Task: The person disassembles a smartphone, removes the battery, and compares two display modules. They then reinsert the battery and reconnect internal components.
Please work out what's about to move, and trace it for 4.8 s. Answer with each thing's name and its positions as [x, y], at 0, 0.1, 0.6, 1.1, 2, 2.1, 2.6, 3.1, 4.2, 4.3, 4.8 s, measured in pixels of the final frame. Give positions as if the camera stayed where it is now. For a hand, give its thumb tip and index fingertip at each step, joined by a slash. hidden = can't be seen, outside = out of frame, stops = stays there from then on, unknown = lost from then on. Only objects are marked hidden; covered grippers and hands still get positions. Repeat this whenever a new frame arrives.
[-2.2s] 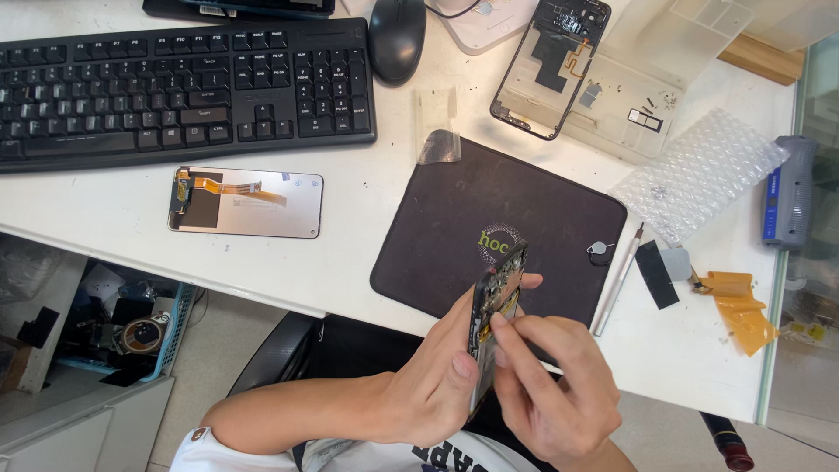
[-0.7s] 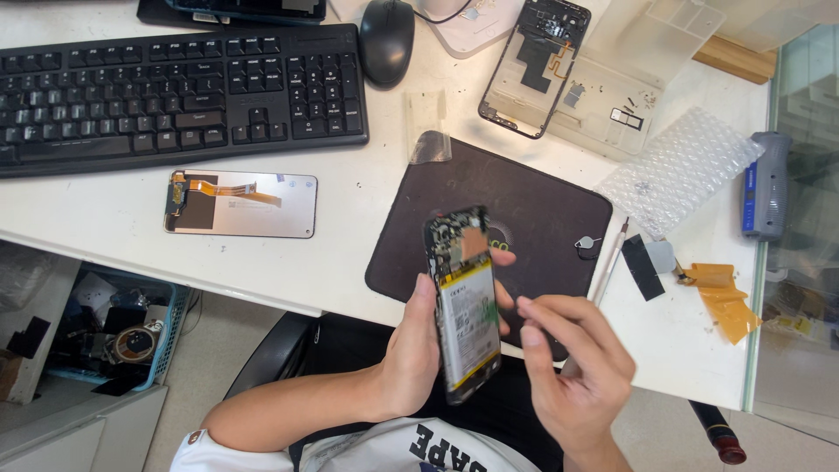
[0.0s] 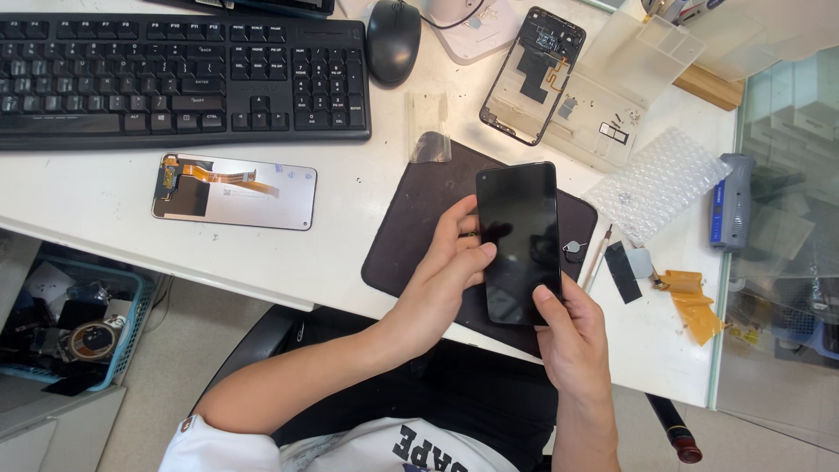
opened black smartphone: [519, 243] [519, 245] [515, 255] [518, 254] [491, 288] [490, 289] [495, 296] [495, 299] [479, 279] [471, 259] [461, 263]
silver and yellow phone battery: hidden hidden hidden hidden [493, 309] [493, 309] [499, 316] [502, 318] [486, 301] [500, 306] [548, 268]
left hand: [484, 243]/[479, 198] [479, 249]/[482, 203] [483, 263]/[474, 210] [488, 258]/[480, 211] [445, 248]/[519, 291] [445, 251]/[517, 292] [458, 264]/[520, 304] [459, 262]/[521, 306] [446, 246]/[508, 274] [442, 243]/[490, 256] [415, 218]/[502, 240]
right hand: [543, 291]/[525, 267] [542, 292]/[525, 265] [538, 299]/[527, 262] [527, 297]/[536, 261] [525, 272]/[531, 259] [524, 272]/[531, 259] [528, 285]/[528, 267] [528, 285]/[528, 276] [503, 303]/[505, 309] [523, 319]/[520, 325] [577, 253]/[569, 266]

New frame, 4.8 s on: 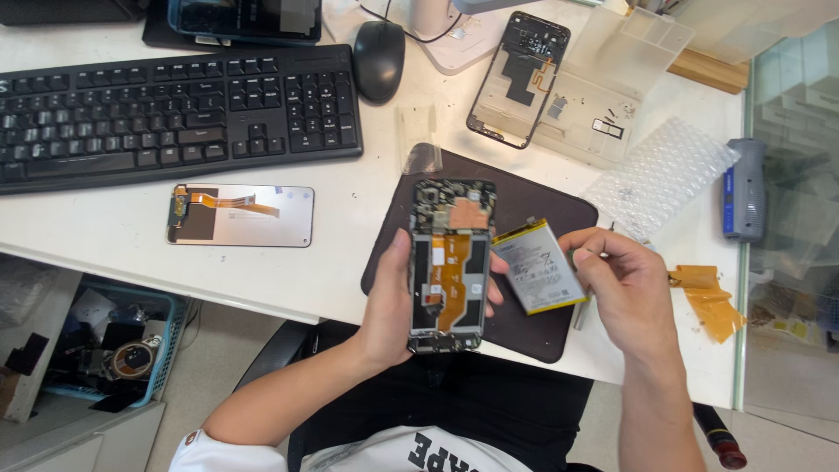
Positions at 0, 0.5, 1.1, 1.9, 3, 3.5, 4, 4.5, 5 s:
opened black smartphone: [451, 266] [478, 293] [484, 307] [485, 311] [486, 313] [488, 305] [490, 306] [490, 309] [493, 314]
silver and yellow phone battery: [537, 266] [530, 232] stops
left hand: [402, 224]/[491, 241] [434, 259]/[512, 272] [446, 280]/[508, 313] [447, 283]/[515, 319] [441, 282]/[505, 309] [472, 310]/[498, 266] [481, 314]/[498, 270] [480, 308]/[499, 273] [484, 314]/[503, 291]
right hand: [573, 250]/[567, 264] [555, 258]/[569, 248] [485, 285]/[494, 275] [487, 290]/[498, 277] [485, 294]/[498, 273] [490, 296]/[506, 283] [484, 291]/[497, 278] [479, 288]/[495, 272] [490, 309]/[494, 290]

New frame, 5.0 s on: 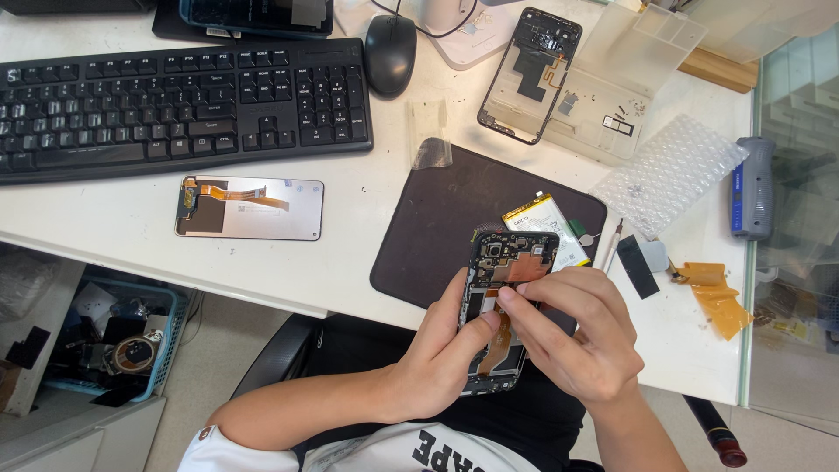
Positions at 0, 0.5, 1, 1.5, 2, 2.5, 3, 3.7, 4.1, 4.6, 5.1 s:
opened black smartphone: [502, 312] [507, 315] [504, 319] [509, 327] [505, 324] [497, 320] [499, 325] [499, 329] [498, 331] [498, 322] [491, 318]
left hand: [492, 312]/[512, 289] [497, 318]/[506, 304] [495, 345]/[500, 310] [493, 354]/[502, 310] [497, 364]/[499, 319] [483, 307]/[510, 283] [484, 298]/[510, 292] [484, 305]/[499, 317] [486, 341]/[496, 328] [485, 319]/[497, 316] [480, 313]/[497, 300]
right hand: [499, 307]/[503, 288] [498, 305]/[504, 291] [503, 307]/[502, 299] [519, 321]/[512, 306] [510, 329]/[511, 315] [531, 314]/[535, 292] [538, 318]/[567, 265] [488, 320]/[486, 307] [489, 317]/[488, 305] [491, 302]/[489, 290] [490, 305]/[489, 274]

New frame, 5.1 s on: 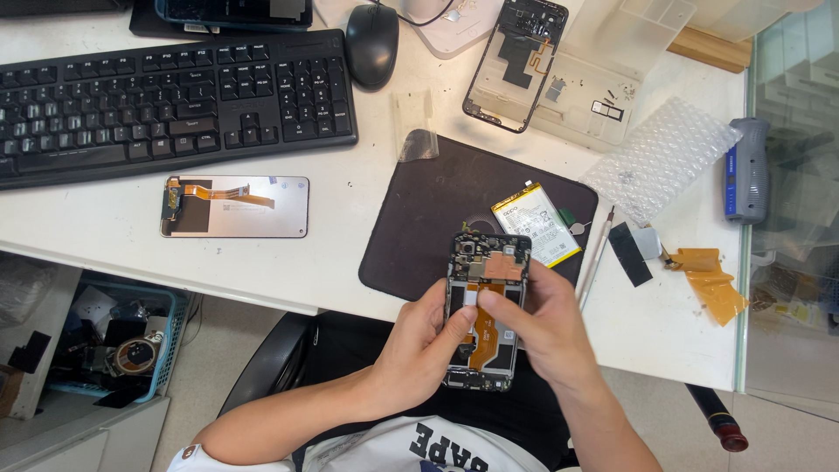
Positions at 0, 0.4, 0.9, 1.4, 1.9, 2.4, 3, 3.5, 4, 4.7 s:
opened black smartphone: [484, 312] [466, 295] [442, 282] [439, 269] [436, 268] [444, 272] [454, 275] [467, 283] [467, 298] [487, 280]
silver and yellow phone battery: [536, 228] [536, 228] [534, 233] [508, 298] [472, 299] [455, 293] [460, 295] [464, 307] [461, 321] [500, 285]
left hand: [472, 307]/[490, 293] [455, 292]/[475, 267] [432, 281]/[449, 254] [433, 271]/[443, 246] [413, 269]/[432, 241] [419, 271]/[450, 241] [439, 279]/[455, 243] [445, 289]/[463, 262] [451, 300]/[466, 262] [450, 321]/[418, 255]
right hand: [483, 299]/[482, 268] [515, 272]/[582, 206] [519, 261]/[558, 213] [500, 330]/[548, 275] [461, 325]/[501, 277] [450, 320]/[485, 269] [452, 326]/[484, 275] [483, 277]/[480, 250] [484, 279]/[477, 256] [521, 334]/[496, 244]

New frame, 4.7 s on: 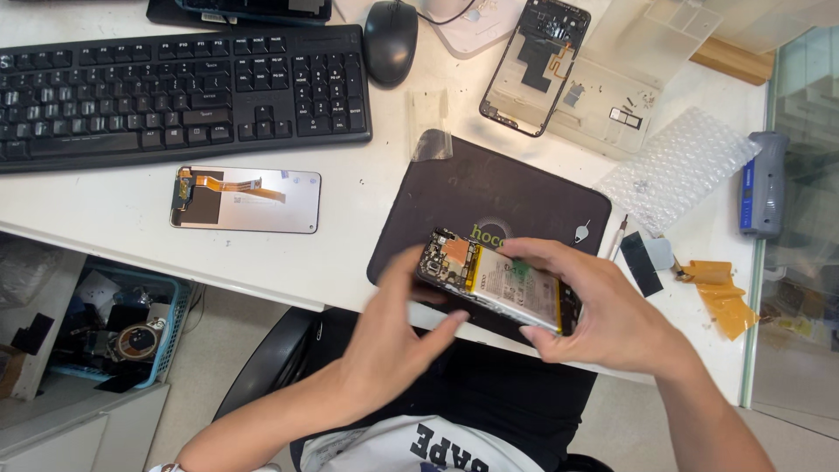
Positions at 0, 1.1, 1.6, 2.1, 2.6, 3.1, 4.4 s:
left hand: [460, 321]/[429, 253] [478, 286]/[475, 269] [479, 287]/[474, 268] [479, 289]/[475, 272] stops
right hand: [531, 337]/[509, 246] [504, 287]/[511, 270] [503, 283]/[507, 270] [502, 284]/[505, 271] [504, 279]/[506, 269] stops

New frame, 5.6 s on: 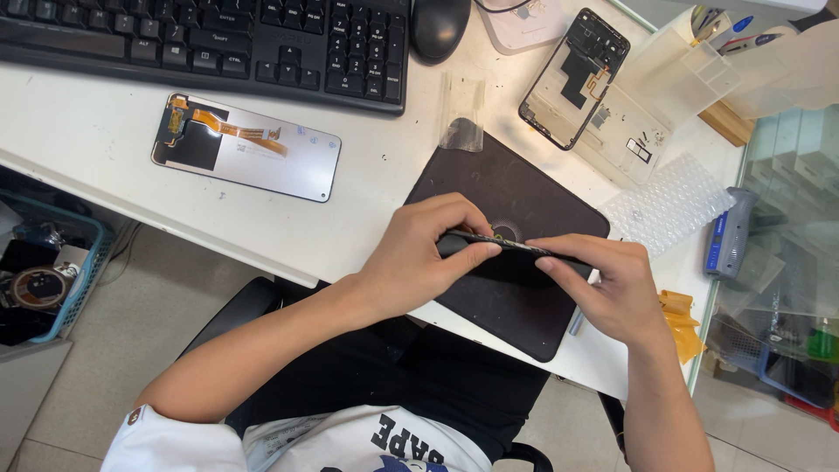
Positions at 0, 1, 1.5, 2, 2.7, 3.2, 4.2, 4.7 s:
opened black smartphone: [516, 256] [500, 215] [500, 218] [475, 226] [474, 228] [477, 228] [486, 222] [489, 214]
left hand: [493, 250]/[484, 238] [463, 208]/[478, 189] [462, 203]/[479, 191] [447, 184]/[468, 176] [453, 196]/[475, 198] [454, 204]/[472, 206] [461, 207]/[476, 183] [465, 223]/[473, 187]
right hand: [540, 262]/[535, 243] [551, 211]/[525, 208] [551, 220]/[524, 213] [519, 249]/[497, 236] [508, 255]/[485, 241] [513, 253]/[492, 240] [519, 242]/[496, 233] [525, 236]/[501, 226]

